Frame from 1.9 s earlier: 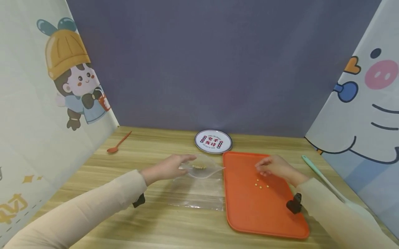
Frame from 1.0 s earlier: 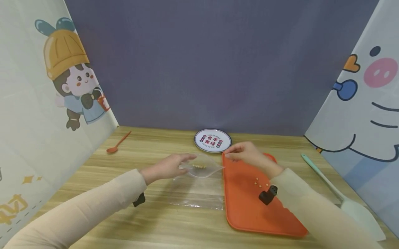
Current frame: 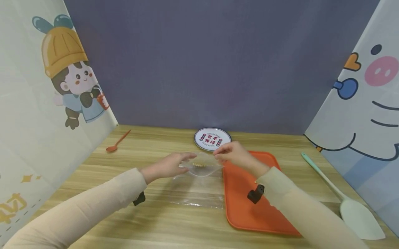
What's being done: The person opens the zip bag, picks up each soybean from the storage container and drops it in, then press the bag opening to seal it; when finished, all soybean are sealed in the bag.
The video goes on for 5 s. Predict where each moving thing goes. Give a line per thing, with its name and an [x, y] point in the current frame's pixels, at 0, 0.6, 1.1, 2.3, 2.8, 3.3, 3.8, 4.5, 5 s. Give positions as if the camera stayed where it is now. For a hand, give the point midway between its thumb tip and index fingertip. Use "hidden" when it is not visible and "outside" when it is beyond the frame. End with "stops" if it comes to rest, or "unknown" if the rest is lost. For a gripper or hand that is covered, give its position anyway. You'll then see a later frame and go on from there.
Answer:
small yellow soybean: [257, 178] [257, 178] [257, 178] [256, 166] [245, 153] [223, 152] [204, 154] hidden hidden
right hand: [216, 157] [244, 160] [259, 175] [258, 167] [247, 155] [225, 154] [207, 156] [231, 156] [250, 164]

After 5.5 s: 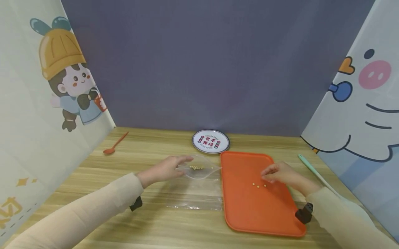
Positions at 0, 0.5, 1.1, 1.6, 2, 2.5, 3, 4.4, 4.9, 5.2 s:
small yellow soybean: [265, 186] [264, 186] [265, 181] [246, 162] [225, 157] [207, 157] hidden hidden hidden hidden
right hand: [264, 178] [268, 188] [266, 180] [248, 163] [228, 159] [209, 160] [212, 159] [258, 185] [261, 189] [262, 185]

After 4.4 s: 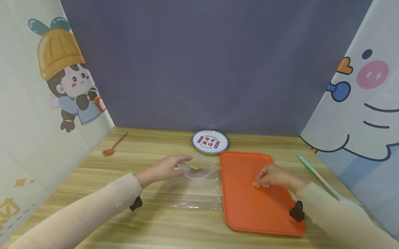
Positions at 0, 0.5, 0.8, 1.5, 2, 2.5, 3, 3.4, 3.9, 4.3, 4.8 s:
small yellow soybean: [257, 186] [257, 186] [259, 183] [236, 160] [210, 158] [207, 157] hidden hidden hidden hidden hidden
small yellow soybean: [253, 184] [253, 184] [253, 184] [253, 184] [253, 184] [253, 184] [253, 184] [253, 184] [253, 184] [253, 184] [250, 175]
right hand: [258, 185] [260, 188] [261, 184] [237, 163] [212, 161] [209, 160] [232, 159] [247, 172] [256, 184] [255, 188] [251, 177]

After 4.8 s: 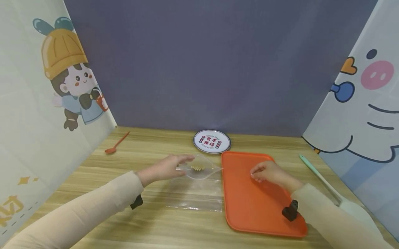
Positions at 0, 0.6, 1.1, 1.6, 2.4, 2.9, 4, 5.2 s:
small yellow soybean: [252, 175] [226, 158] [205, 158] [203, 160] hidden hidden hidden hidden
right hand: [253, 177] [227, 162] [207, 160] [206, 163] [219, 158] [221, 163] [220, 159] [221, 153]

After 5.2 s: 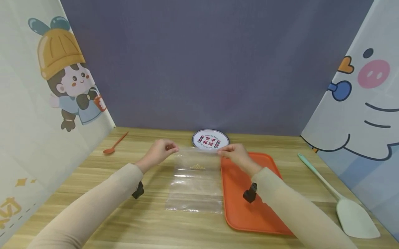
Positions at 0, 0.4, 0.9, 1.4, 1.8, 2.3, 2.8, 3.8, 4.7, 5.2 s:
left hand: [179, 152] [177, 151] [180, 147] [212, 150] [216, 155] [214, 156] [210, 157] [189, 156] [176, 155] [176, 155]

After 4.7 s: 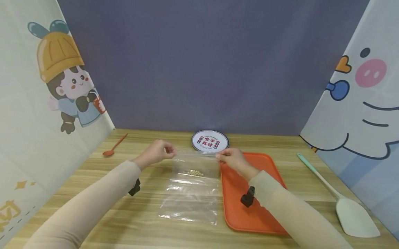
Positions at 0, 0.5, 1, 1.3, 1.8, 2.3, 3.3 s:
right hand: [218, 158] [215, 155] [213, 157] [210, 157] stops

